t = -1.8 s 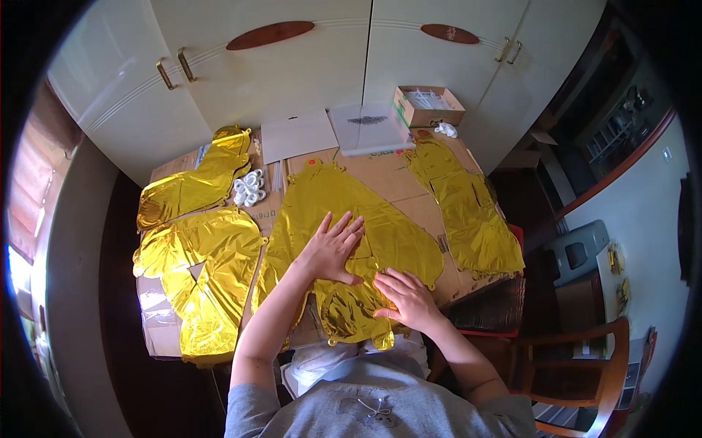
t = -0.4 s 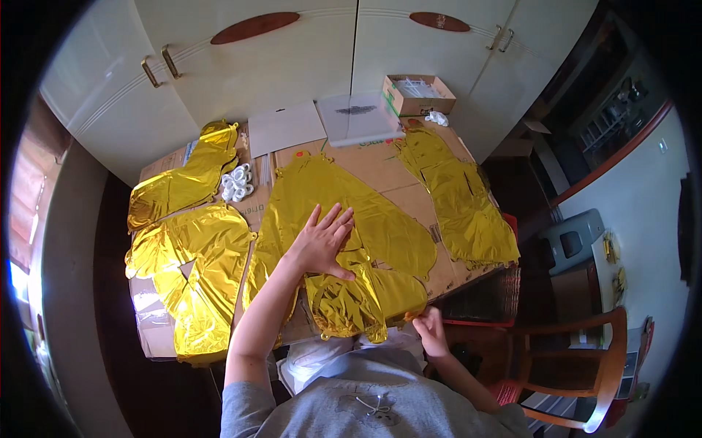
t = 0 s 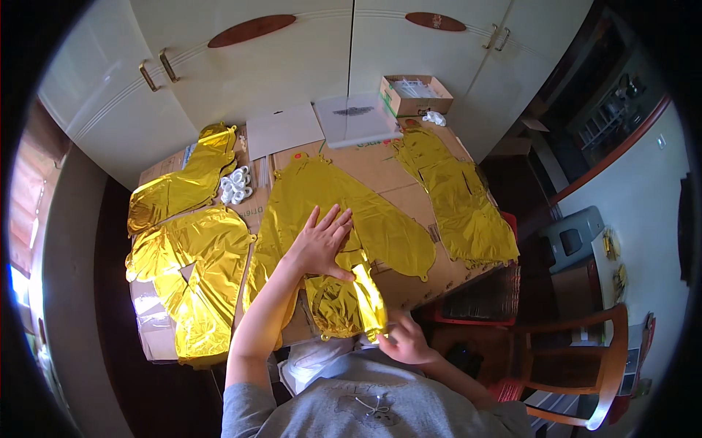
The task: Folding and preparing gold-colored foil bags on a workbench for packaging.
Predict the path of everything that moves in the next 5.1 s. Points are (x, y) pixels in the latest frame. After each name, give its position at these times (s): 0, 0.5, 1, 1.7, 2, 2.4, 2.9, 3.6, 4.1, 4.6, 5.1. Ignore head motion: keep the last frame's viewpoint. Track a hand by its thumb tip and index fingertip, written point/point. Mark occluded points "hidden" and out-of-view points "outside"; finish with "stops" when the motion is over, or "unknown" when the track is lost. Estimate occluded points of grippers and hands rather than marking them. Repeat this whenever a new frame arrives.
right hand: (380, 334)/(382, 325) (374, 320)/(373, 310) (374, 307)/(372, 289) (374, 311)/(367, 272) (374, 311)/(366, 267) (373, 311)/(365, 268) (374, 308)/(369, 280) (385, 312)/(380, 302) (385, 320)/(383, 318) (390, 331)/(389, 327) (369, 254)/(368, 222)

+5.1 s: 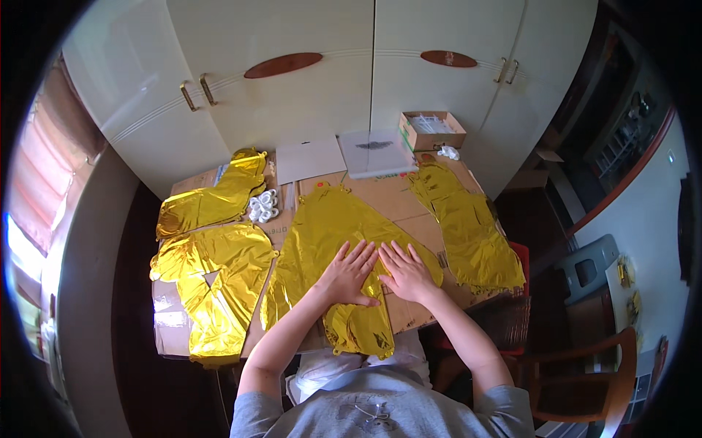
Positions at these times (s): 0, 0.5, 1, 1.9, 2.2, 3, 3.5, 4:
right hand: (382, 276)/(382, 247) (388, 290)/(384, 264) (390, 298)/(388, 270) (424, 274)/(437, 244) (386, 290)/(390, 261) (381, 285)/(376, 268) (384, 297)/(379, 278) (384, 296)/(379, 279)

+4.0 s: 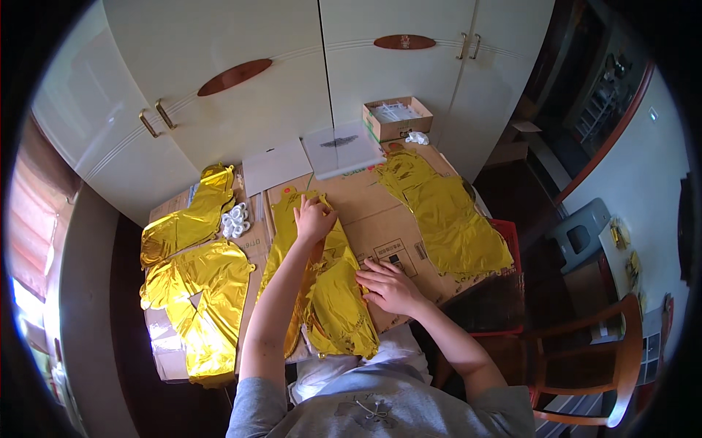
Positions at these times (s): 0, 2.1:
left hand: (337, 213)/(328, 215) (352, 258)/(337, 214)

